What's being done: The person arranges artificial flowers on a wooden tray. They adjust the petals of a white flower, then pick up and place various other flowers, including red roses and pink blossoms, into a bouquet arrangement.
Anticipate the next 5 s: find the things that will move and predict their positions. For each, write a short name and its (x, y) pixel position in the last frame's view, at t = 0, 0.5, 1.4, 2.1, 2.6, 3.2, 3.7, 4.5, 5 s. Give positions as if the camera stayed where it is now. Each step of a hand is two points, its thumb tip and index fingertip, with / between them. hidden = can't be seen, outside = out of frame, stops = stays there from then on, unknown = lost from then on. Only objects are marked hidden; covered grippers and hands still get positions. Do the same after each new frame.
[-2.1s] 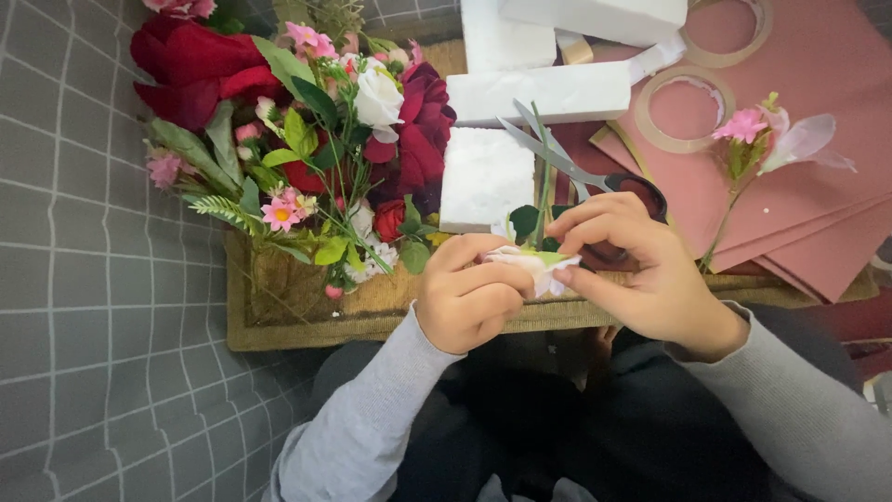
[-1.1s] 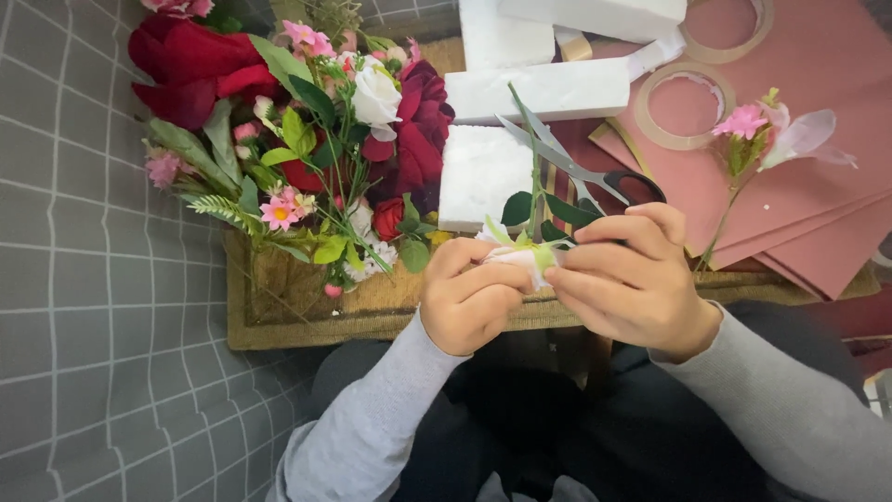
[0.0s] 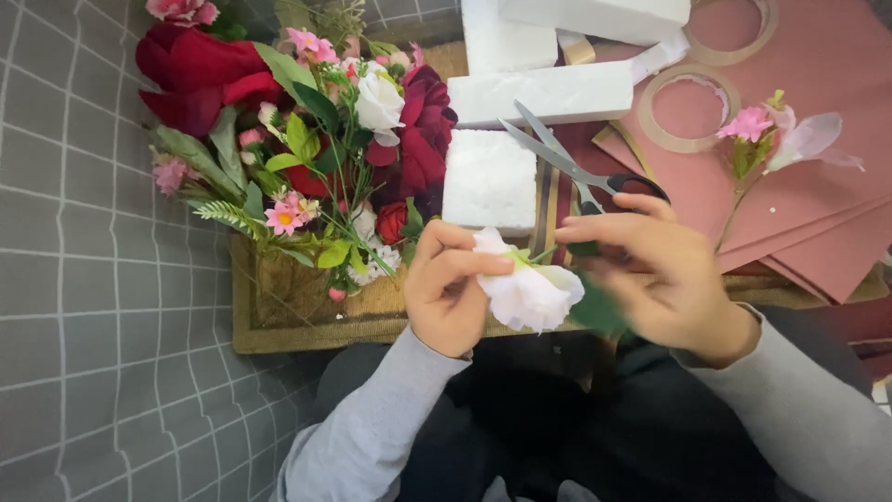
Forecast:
pale pink rose with dark leaves: (530, 290) (571, 315) (606, 227) (603, 228) (601, 236) (599, 220) (584, 172) (578, 200) (562, 242)
left hand: (497, 262)/(509, 266) (547, 290)/(568, 284) (546, 275)/(545, 247) (604, 330)/(573, 280) (590, 331)/(559, 286) (579, 305)/(556, 265) (564, 281)/(546, 251) (556, 304)/(544, 223) (580, 312)/(574, 229)
right hand: (601, 265)/(569, 242) (541, 322)/(527, 294) (573, 262)/(559, 242) (570, 257)/(597, 187) (557, 268)/(607, 184) (564, 231)/(590, 224) (556, 190)/(549, 129) (556, 181)/(578, 203) (518, 284)/(548, 207)

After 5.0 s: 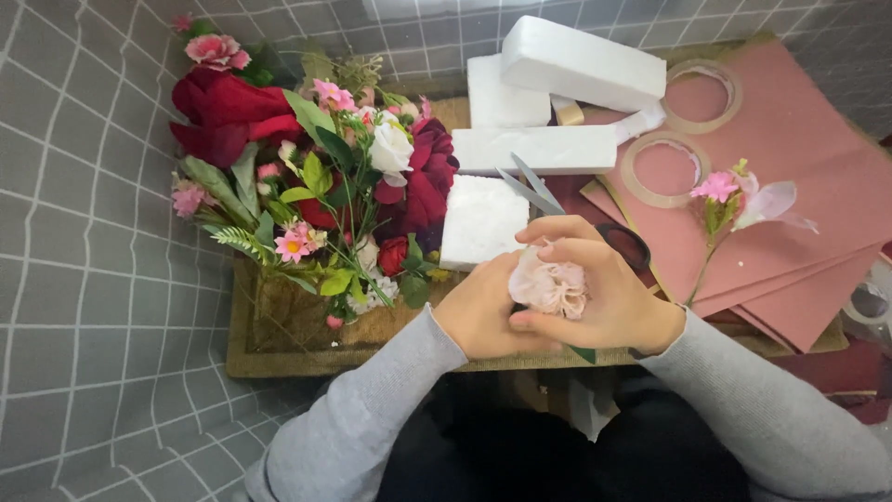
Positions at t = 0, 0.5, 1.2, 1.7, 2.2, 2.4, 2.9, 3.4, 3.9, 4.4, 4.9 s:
pale pink rose with dark leaves: (552, 282) (546, 277) (536, 267) (530, 267) (492, 232) (508, 242) (567, 212) (569, 227) (594, 202) (671, 158) (774, 171)
left hand: (566, 347)/(563, 270) (534, 294)/(523, 276) (518, 277)/(514, 276) (513, 270)/(515, 273) (526, 277)/(508, 220) (544, 291)/(535, 235) (546, 280)/(528, 240) (541, 273)/(530, 246) (528, 280)/(533, 264) (544, 296)/(534, 240) (574, 336)/(579, 299)
right hand: (511, 317)/(541, 250) (609, 309)/(562, 231) (565, 314)/(537, 274) (574, 306)/(546, 257) (616, 260)/(602, 229) (574, 306)/(565, 296) (559, 288)/(563, 284) (537, 307)/(539, 307) (559, 288)/(560, 284) (626, 256)/(633, 250) (707, 248)/(718, 244)

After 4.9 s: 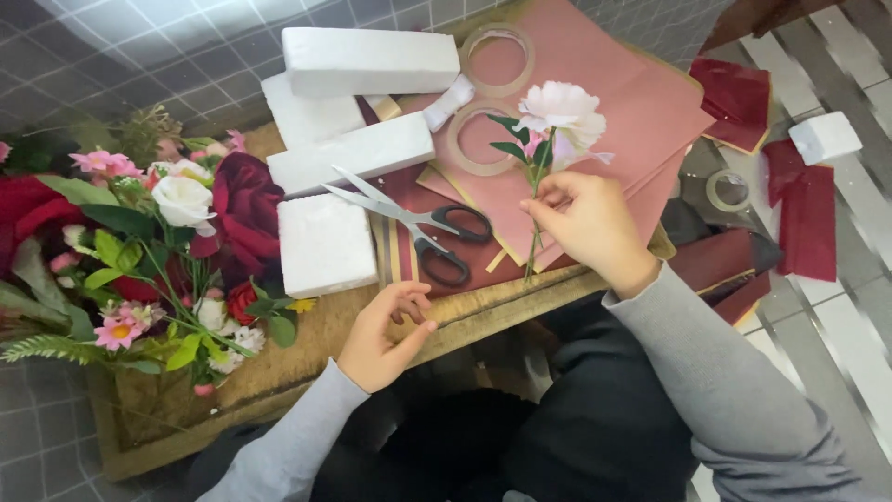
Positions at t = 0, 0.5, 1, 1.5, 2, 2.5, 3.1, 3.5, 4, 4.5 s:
pale pink rose with dark leaves: (560, 117) (522, 138) (478, 163) (456, 171) stops
white rose with green sprig: (184, 197) (184, 197) (184, 197) (184, 197) (184, 197) (189, 209) (240, 99) (284, 143) (288, 157) (291, 159)
cream peony stem with small white bloom: hidden hidden hidden hidden hidden hidden (145, 193) (145, 193) (59, 178) (61, 195)
pink daisy bunch with fern and buds: (118, 330) (118, 330) (118, 330) (118, 330) (118, 330) (85, 326) (59, 322) (108, 304) (75, 314) (75, 319)
left hand: (435, 325)/(427, 289) (438, 328)/(438, 300) (435, 333)/(436, 315) (389, 329)/(391, 327) (195, 329)/(145, 331) (158, 342)/(130, 351) (135, 337)/(127, 343) (223, 295)/(177, 285) (149, 314)/(146, 310) (142, 321)/(151, 313)
right hand: (525, 204)/(535, 197) (523, 220)/(533, 219) (505, 231)/(524, 248) (457, 218)/(491, 258) (288, 324)/(307, 331) (183, 284)/(185, 257) (198, 144)/(209, 138) (250, 169)/(264, 174) (275, 184)/(252, 179) (278, 182)/(247, 175)

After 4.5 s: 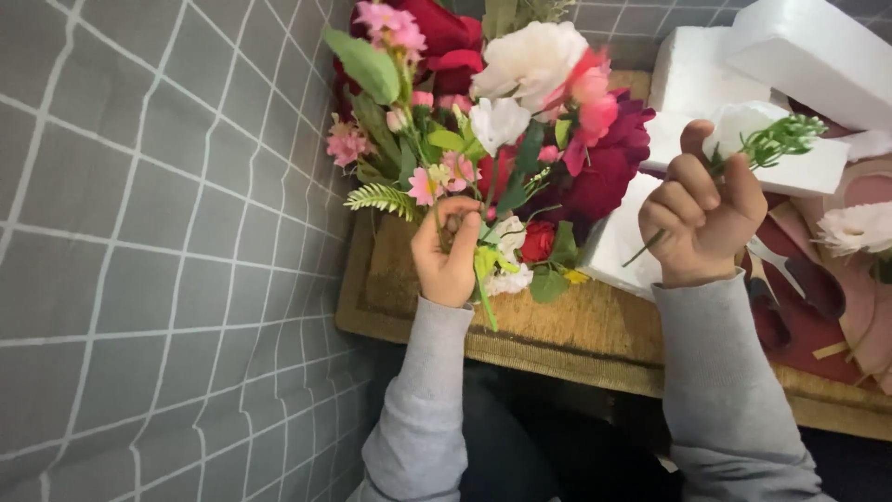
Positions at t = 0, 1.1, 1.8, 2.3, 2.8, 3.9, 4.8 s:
white rose with green sprig: (746, 135) (645, 192) (669, 191) (804, 177) (732, 180) (705, 205) (811, 181)
cream peony stem with small white bloom: (530, 64) (578, 83) (629, 77) (654, 31) (577, 65) (571, 70) (727, 19)
pink daisy bunch with fern and buds: (432, 183) (443, 194) (464, 193) (429, 172) stops
left hand: (474, 214)/(479, 210) (504, 220)/(505, 218) (514, 218)/(517, 212) (527, 220)/(491, 190) (524, 216)/(486, 194) (493, 234)/(521, 232) (435, 224)/(462, 210)
right hand: (737, 156)/(705, 132) (575, 225)/(566, 212) (568, 198)/(547, 187) (694, 154)/(657, 138) (619, 191)/(591, 154) (583, 206)/(565, 175) (695, 161)/(698, 128)

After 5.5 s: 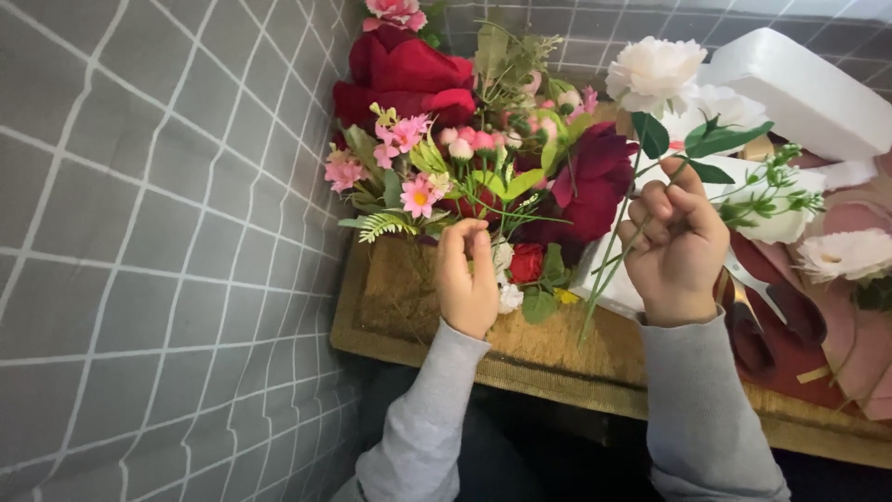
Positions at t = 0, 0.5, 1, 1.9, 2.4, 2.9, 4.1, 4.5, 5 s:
white rose with green sprig: (780, 204) (837, 229) (868, 245) (807, 267) (815, 262) (720, 263) (762, 278) stops
cream peony stem with small white bloom: (655, 74) (752, 57) (756, 137) (724, 183) (721, 181) (740, 189) stops
pink daisy bunch with fern and buds: (420, 197) (420, 194) (421, 197) (421, 197) (421, 197) (421, 197) (397, 194) (408, 195) (409, 194)
small white rose sprig: (502, 255) (502, 255) (502, 255) (502, 255) (502, 255) (502, 255) (504, 237) (558, 243) (487, 211)
left hand: (481, 231)/(485, 224) (504, 238)/(479, 221) (571, 298)/(572, 303) (638, 345)/(637, 333) (637, 344)/(636, 332) (652, 370)/(652, 339) (433, 240)/(437, 233) (466, 252)/(459, 243) (479, 252)/(481, 242)
right hand: (671, 193)/(668, 163) (745, 184)/(758, 165) (792, 255)/(795, 228) (696, 271)/(700, 234) (701, 278)/(724, 240) (688, 295)/(703, 293) (504, 249)/(498, 221) (558, 215)/(542, 222) (552, 238)/(529, 195)

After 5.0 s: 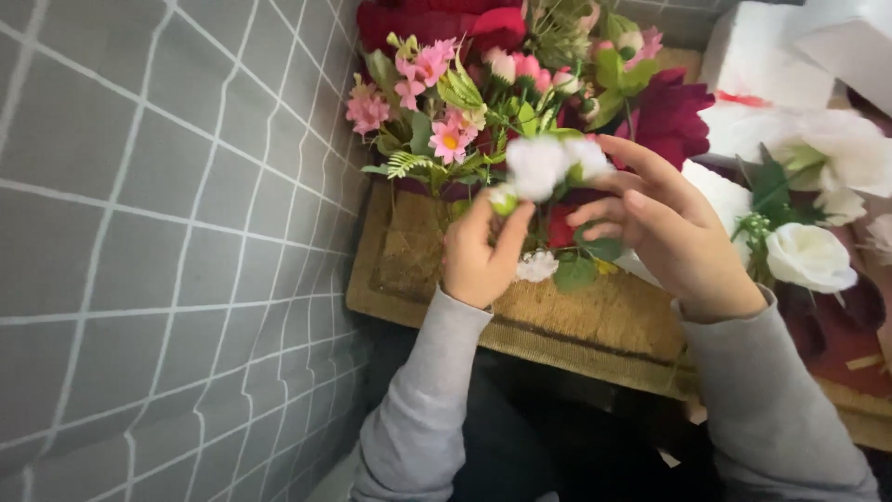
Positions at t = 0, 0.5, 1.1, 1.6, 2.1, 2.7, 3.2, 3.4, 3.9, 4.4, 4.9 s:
pink daisy bunch with fern and buds: (450, 141) (443, 140) (450, 141) (452, 143) (449, 145) (383, 134) (365, 126) (368, 123) (362, 121) (365, 121) (358, 97)
small white rose sprig: (538, 166) (480, 141) (498, 178) (558, 189) (544, 193) (478, 156) (460, 147) (466, 146) (454, 141) (453, 140) (399, 143)
white pompom flower sprig: (537, 265) (520, 264) (689, 166) (607, 216) (560, 213) (459, 161) (423, 145) (427, 142) (414, 139) (409, 140) (356, 154)
large red velvet rose: (528, 158) (528, 158) (528, 158) (528, 158) (528, 158) (528, 158) (528, 158) (528, 158) (526, 143) (751, 41) (762, 73)
left hand: (525, 212)/(526, 201) (492, 182)/(495, 180) (515, 205)/(521, 186) (594, 252)/(570, 249) (544, 245)/(528, 219) (462, 171)/(444, 171) (424, 169)/(415, 156) (427, 168)/(419, 156) (421, 152)/(410, 149) (421, 155)/(408, 146) (398, 153)/(380, 145)
right hand: (618, 200)/(591, 148) (545, 275)/(540, 266) (694, 178)/(691, 171) (634, 218)/(625, 206) (698, 169)/(685, 140) (692, 172)/(686, 164) (775, 153)/(759, 166) (658, 196)/(654, 189) (529, 187)/(542, 123) (729, 115)/(786, 72) (510, 224)/(500, 182)

